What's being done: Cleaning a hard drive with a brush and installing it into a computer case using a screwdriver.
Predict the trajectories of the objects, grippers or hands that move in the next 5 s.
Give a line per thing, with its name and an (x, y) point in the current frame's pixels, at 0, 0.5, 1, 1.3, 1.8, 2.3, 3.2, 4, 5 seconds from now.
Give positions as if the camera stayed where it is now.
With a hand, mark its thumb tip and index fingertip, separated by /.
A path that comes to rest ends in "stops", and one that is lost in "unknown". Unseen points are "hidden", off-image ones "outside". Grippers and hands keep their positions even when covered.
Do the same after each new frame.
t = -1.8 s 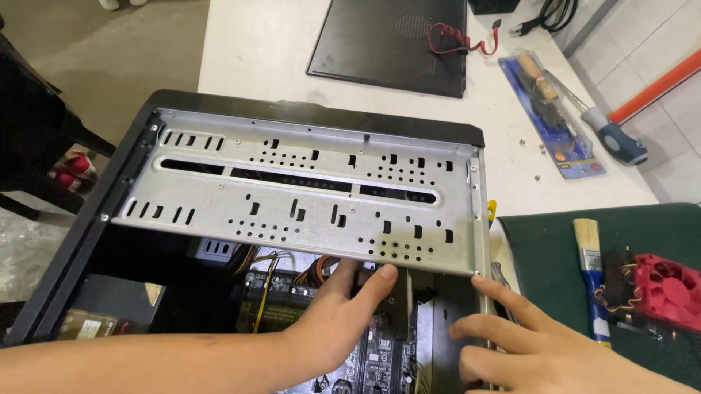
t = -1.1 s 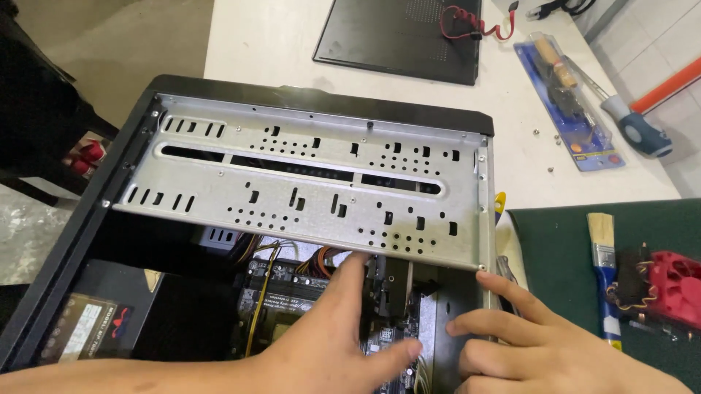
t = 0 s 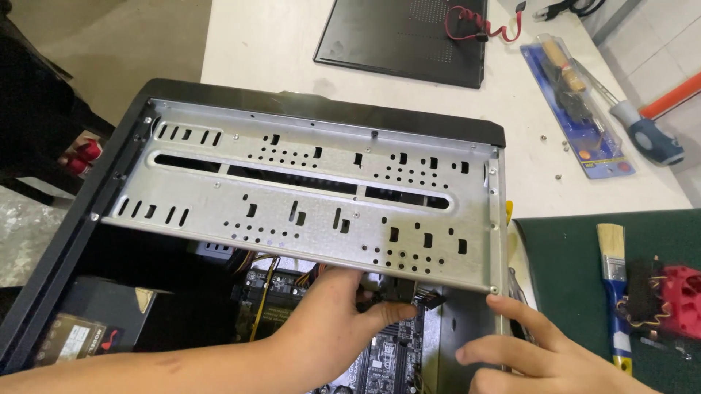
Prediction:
long black-handled screwdriver: (516, 289) (516, 289) (516, 289) (516, 289) (516, 289) (516, 289) (516, 289) (570, 339) outside
black hard drive: (396, 291) (398, 296) (384, 305) (392, 309) (387, 306) (393, 305) (401, 308) hidden hidden
left hand: (416, 306)/(404, 258) (418, 311)/(405, 266) (411, 321)/(388, 279) (418, 342)/(385, 284) (399, 349)/(369, 295) (409, 341)/(375, 289) (410, 357)/(373, 291) (534, 157)/(551, 165) (557, 151)/(544, 142)
right hand: outside outside outside outside outside outside (543, 383)/(522, 378) outside/(594, 386) outside

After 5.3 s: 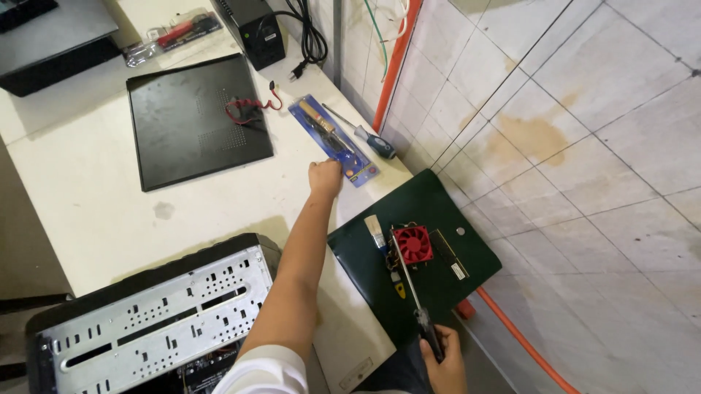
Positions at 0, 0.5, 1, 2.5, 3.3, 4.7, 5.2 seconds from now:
long black-handled screwdriver: (417, 305) (375, 303) (328, 334) (326, 348) (277, 359) (292, 348) (293, 348)
small silver screw: hidden (303, 250) (201, 339) (228, 324) (170, 321) (191, 310) (191, 309)
left hand: (335, 169)/(338, 175) (291, 228)/(290, 239) (211, 320)/(215, 327) (229, 314)/(236, 314) (172, 316)/(183, 320) (193, 304)/(196, 302) (193, 303)/(196, 302)
right hand: (421, 337)/(432, 328) (396, 342)/(398, 309) (357, 359)/(347, 327) (362, 369)/(348, 339) (345, 168)/(339, 161) (377, 232)/(375, 226) (404, 246)/(408, 239)

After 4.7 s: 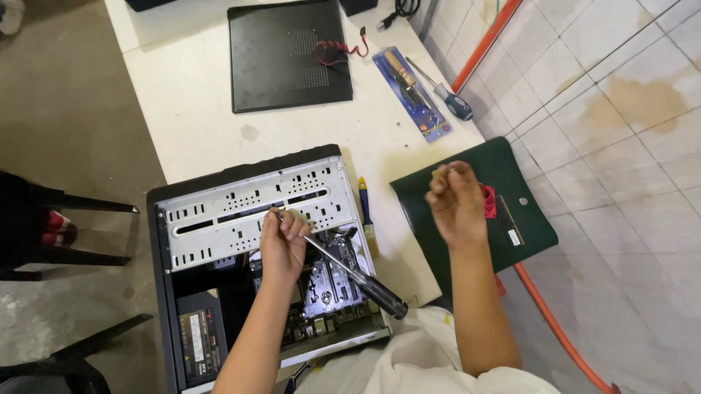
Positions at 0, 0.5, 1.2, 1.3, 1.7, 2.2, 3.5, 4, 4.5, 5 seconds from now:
long black-handled screwdriver: (350, 271) (350, 272) (348, 274) (351, 276) (351, 275) (354, 274) (352, 277) (358, 278) (419, 266) (405, 231)
small silver screw: (277, 213) (276, 214) (275, 216) (276, 217) (279, 216) (280, 215) (279, 219) (277, 225) (315, 252) (325, 222)
small silver screw: (405, 144) (405, 144) (405, 146) (407, 147) (404, 150) hidden (383, 178) stops
left hand: (272, 214)/(277, 211) (272, 214)/(276, 212) (271, 216)/(274, 213) (272, 216)/(275, 213) (276, 214)/(277, 212) (276, 215)/(279, 212) (276, 218)/(276, 215) (275, 220)/(279, 225) (309, 255)/(313, 250) (320, 224)/(326, 216)
right hand: (454, 176)/(453, 170) (468, 202)/(473, 197) (409, 148)/(409, 142) (408, 147)/(406, 141) (401, 140)/(402, 139) (413, 157)/(410, 155) (407, 192)/(409, 182) (414, 322)/(411, 290) (482, 289)/(496, 254) (456, 261)/(476, 228)

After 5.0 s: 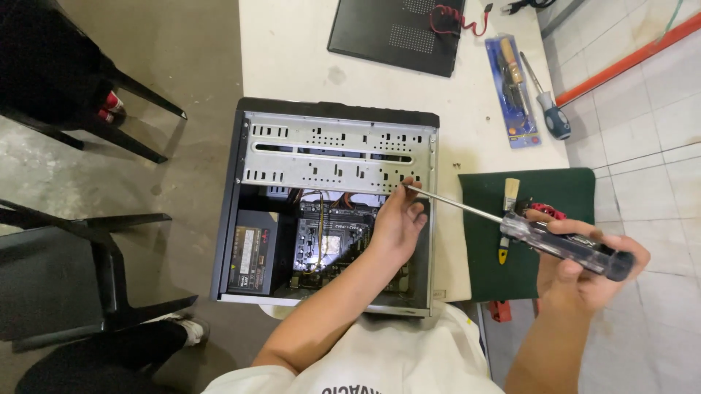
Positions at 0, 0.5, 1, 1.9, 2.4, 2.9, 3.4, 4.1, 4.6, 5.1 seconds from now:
long black-handled screwdriver: (504, 222) (504, 228) (532, 247) (453, 166) (428, 172) (427, 166) (421, 167) (428, 178) (433, 196) (436, 193)
small silver screw: (406, 186) (408, 197) (415, 215) (395, 189) (390, 191) hidden hidden hidden hidden hidden
left hand: (401, 186)/(410, 181) (405, 201)/(416, 194) (410, 214)/(416, 213) (393, 190)/(395, 191) (386, 190)/(395, 186) (420, 176)/(419, 165) (424, 175)/(421, 157) (428, 195)/(430, 168) (435, 205)/(438, 182) (426, 202)/(426, 164)
right hand: (570, 268)/(606, 244) (570, 270)/(605, 243) (605, 283)/(631, 257) (499, 160)/(518, 121) (417, 165)/(467, 142) (435, 171)/(444, 127) (408, 179)/(433, 127) (427, 197)/(427, 147) (449, 210)/(431, 186) (441, 216)/(430, 174)

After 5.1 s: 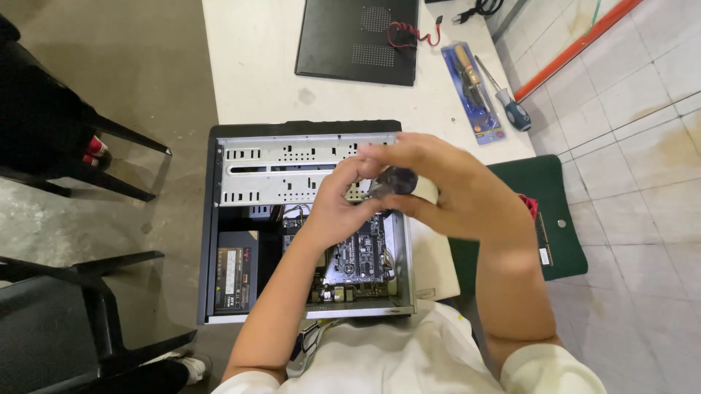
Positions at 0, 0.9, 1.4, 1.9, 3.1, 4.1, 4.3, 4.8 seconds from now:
long black-handled screwdriver: (386, 186) (392, 171) (362, 159) (344, 170) (383, 154) (383, 160) (396, 161) (363, 150)
left hand: (386, 198)/(380, 164) (363, 185)/(366, 167) (349, 178)/(352, 166) (298, 190)/(277, 156) (365, 166)/(380, 160) (352, 199)/(359, 204) stops
right hand: (383, 203)/(363, 165) (385, 141)/(366, 128) (341, 158)/(328, 154) (324, 172)/(305, 146) (369, 152)/(354, 145) (368, 145)/(359, 147) (378, 142)/(372, 142) (335, 106)/(334, 114)

